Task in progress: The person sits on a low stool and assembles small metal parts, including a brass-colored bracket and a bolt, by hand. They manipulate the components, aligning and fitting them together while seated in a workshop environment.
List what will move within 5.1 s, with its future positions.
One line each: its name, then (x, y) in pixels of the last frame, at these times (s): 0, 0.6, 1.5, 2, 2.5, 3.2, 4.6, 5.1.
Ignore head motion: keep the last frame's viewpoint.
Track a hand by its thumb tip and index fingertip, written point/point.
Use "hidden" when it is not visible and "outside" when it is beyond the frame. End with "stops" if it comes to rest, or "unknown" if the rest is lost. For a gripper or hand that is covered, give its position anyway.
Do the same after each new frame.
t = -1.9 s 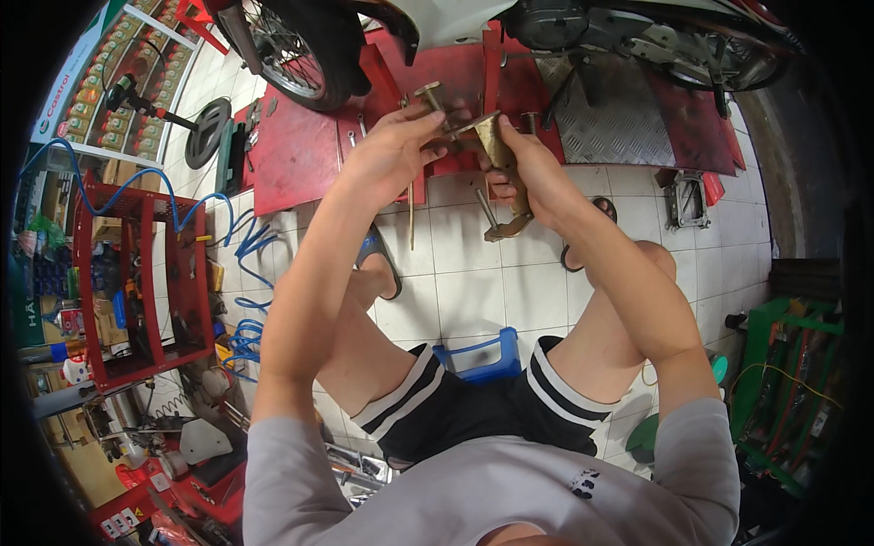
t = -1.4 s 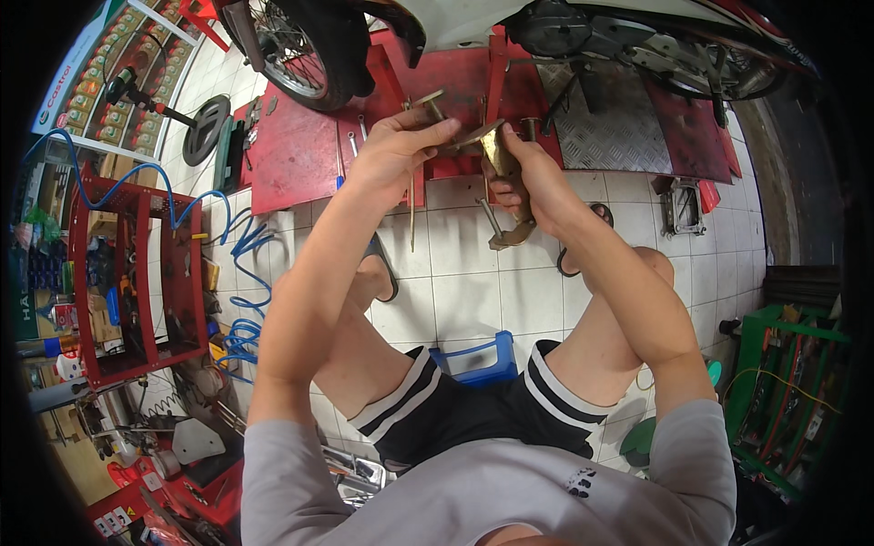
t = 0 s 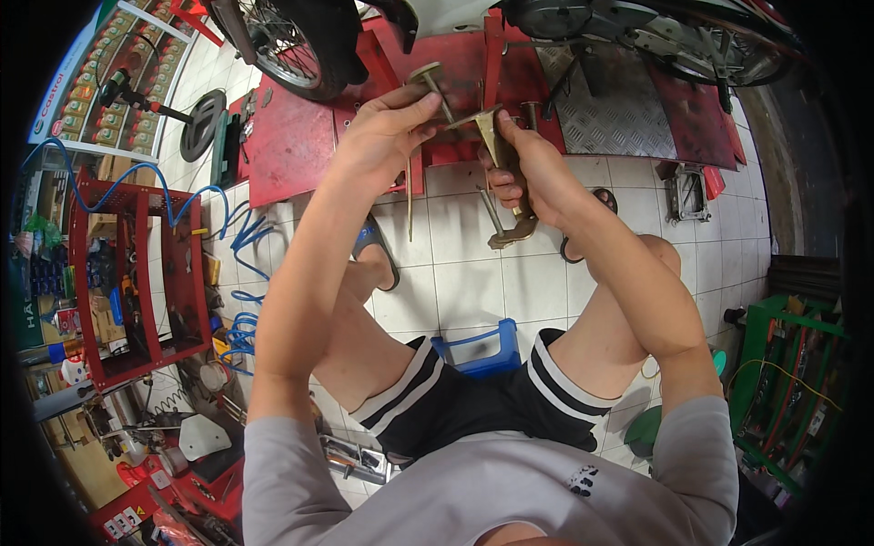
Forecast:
brass-colored metal bracket: (503, 161) (499, 160) (499, 148) (480, 293) (532, 250) (576, 103) (600, 130) (601, 134)
brass bolt with flat knob head: (436, 90) (432, 91) (427, 91) (486, 156) (529, 131) hidden hidden hidden
brass bolt with flat knob head: (492, 216) (491, 215) (490, 202) (528, 233) (555, 257) (530, 124) (554, 153) (554, 155)
left hand: (431, 96)/(440, 86) (437, 96)/(450, 87) (437, 95)/(440, 92) (492, 161)/(495, 154) (535, 134)/(531, 136) (531, 160)/(530, 124) (518, 133)/(531, 126) (526, 146)/(526, 124)
right hand: (500, 114)/(494, 157) (499, 114)/(493, 159) (502, 111)/(484, 143) (479, 279)/(503, 265) (507, 284)/(488, 267) (601, 65)/(570, 76) (590, 97)/(601, 133) (593, 99)/(603, 133)

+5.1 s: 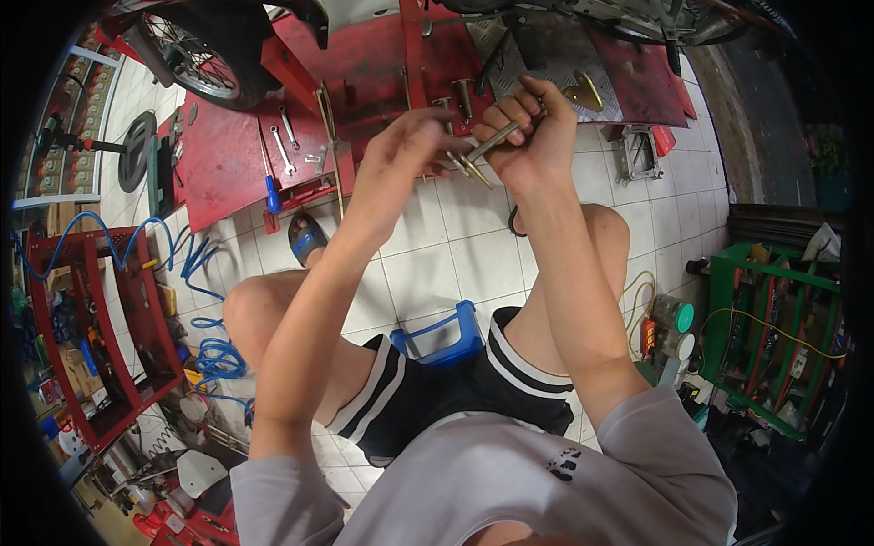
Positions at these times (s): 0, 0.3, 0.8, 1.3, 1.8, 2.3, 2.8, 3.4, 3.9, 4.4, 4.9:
brass-colored metal bracket: (538, 116) (544, 116) (547, 113) (492, 136) (487, 136) (483, 137) (479, 143) (478, 144) (460, 121) (433, 136) (439, 144)
brass bolt with flat knob head: (486, 146) (490, 145) (486, 145) (460, 169) (455, 172) (451, 174) (450, 180) (447, 182) (438, 163) (367, 97) (378, 118)
left hand: (452, 143)/(452, 114) (454, 138)/(459, 116) (441, 127)/(452, 118) (466, 180)/(464, 166) (462, 179)/(452, 165) (456, 167)/(457, 158) (458, 182)/(455, 160) (455, 179)/(447, 159) (447, 168)/(449, 158) (361, 110)/(362, 102) (401, 131)/(390, 100)
right hand: (527, 78)/(540, 115) (532, 78)/(546, 115) (531, 78)/(544, 115) (475, 90)/(492, 115) (464, 93)/(479, 115) (463, 93)/(465, 108) (454, 93)/(455, 107) (452, 96)/(452, 107) (442, 107)/(451, 108) (437, 148)/(419, 64) (461, 101)/(416, 134)

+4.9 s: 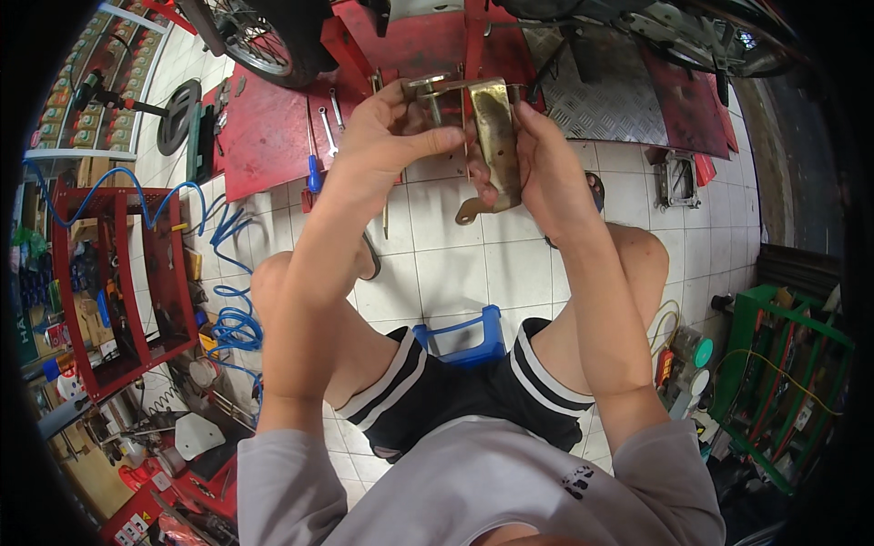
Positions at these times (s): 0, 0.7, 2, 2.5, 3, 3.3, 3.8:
brass-colored metal bracket: (494, 143) (508, 139) (500, 139) (495, 136) (517, 118) (507, 116) (488, 140)
brass bolt with flat knob head: (434, 109) (462, 114) (450, 112) (441, 114) (476, 101) (460, 110) (434, 134)
left hand: (457, 126)/(448, 93) (455, 127)/(453, 116) (464, 144)/(432, 90) (464, 143)/(440, 95) (417, 93)/(420, 69) (424, 86)/(437, 64) (347, 70)/(436, 45)
right hand: (520, 103)/(472, 130) (531, 91)/(489, 125) (519, 91)/(481, 131) (509, 94)/(470, 129) (529, 84)/(503, 101) (513, 94)/(501, 106) (481, 115)/(469, 134)

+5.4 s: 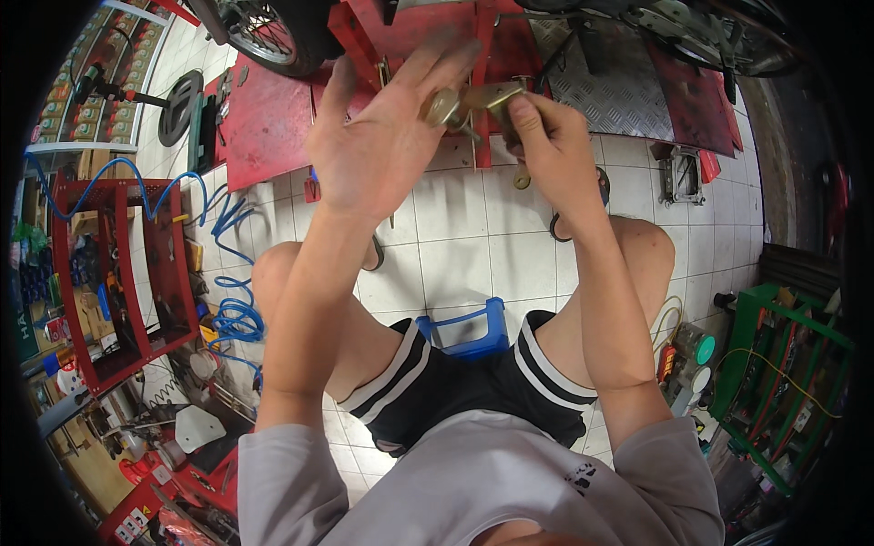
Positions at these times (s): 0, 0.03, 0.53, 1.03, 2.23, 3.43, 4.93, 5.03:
brass-colored metal bracket: (508, 120) (510, 116) (522, 105) (512, 105) (484, 144) (495, 125) (524, 121) (519, 126)
brass bolt with flat knob head: (455, 117) (459, 107) (475, 84) (466, 94) (417, 155) (427, 129) (470, 93) (465, 97)
left hand: (332, 55)/(453, 35) (333, 55)/(454, 36) (326, 56)/(442, 33) (273, 81)/(401, 31) (288, 68)/(436, 50) (296, 69)/(430, 44) (425, 83)/(457, 73) (437, 87)/(467, 76)
right hand: (509, 97)/(494, 109) (516, 91)/(500, 104) (521, 86)/(508, 119) (517, 97)/(499, 106) (484, 130)/(469, 143) (486, 123)/(483, 123) (528, 80)/(515, 120) (524, 78)/(511, 127)

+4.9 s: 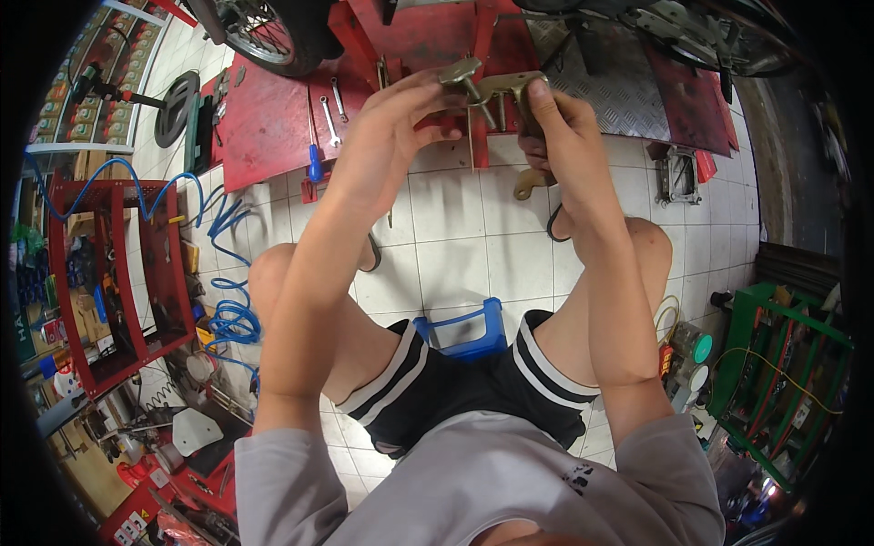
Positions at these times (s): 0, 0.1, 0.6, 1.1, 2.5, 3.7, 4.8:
brass-colored metal bracket: (526, 120) (520, 126) (515, 135) (518, 137) (514, 142) (508, 144) (507, 137)
brass bolt with flat knob head: (472, 91) (468, 95) (457, 105) (460, 103) (447, 102) (439, 100) (439, 93)
left hand: (428, 82)/(459, 72) (440, 86)/(469, 75) (453, 94)/(466, 84) (449, 96)/(464, 86) stops
right hand: (530, 79)/(517, 119) (526, 77)/(513, 126) (518, 85)/(506, 137) (523, 83)/(508, 141) (513, 87)/(497, 139) stops

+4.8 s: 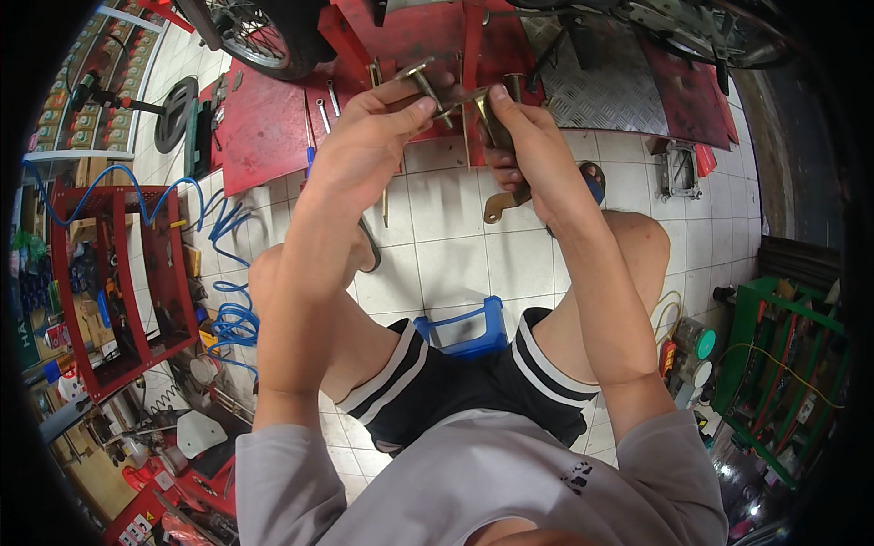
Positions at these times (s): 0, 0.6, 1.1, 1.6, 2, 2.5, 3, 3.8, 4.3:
brass-colored metal bracket: (497, 134) (500, 134) (497, 136) (497, 137) (496, 136) (498, 136) (499, 129) (530, 129) (563, 117)
brass bolt with flat knob head: (427, 91) (431, 89) (427, 88) (421, 86) (421, 84) (423, 80) (426, 75) (462, 61) (513, 59)
left hand: (433, 96)/(441, 75) (432, 91)/(440, 72) (440, 100)/(439, 78) (435, 100)/(438, 76) (437, 101)/(439, 78) (435, 96)/(439, 81) (429, 96)/(434, 80) (474, 78)/(482, 63) (507, 77)/(518, 70)
right hand: (499, 84)/(488, 138) (502, 85)/(487, 137) (498, 86)/(477, 132) (498, 86)/(479, 135) (496, 86)/(480, 135) (500, 83)/(482, 135) (501, 83)/(478, 128) (541, 79)/(508, 110) (573, 86)/(543, 109)

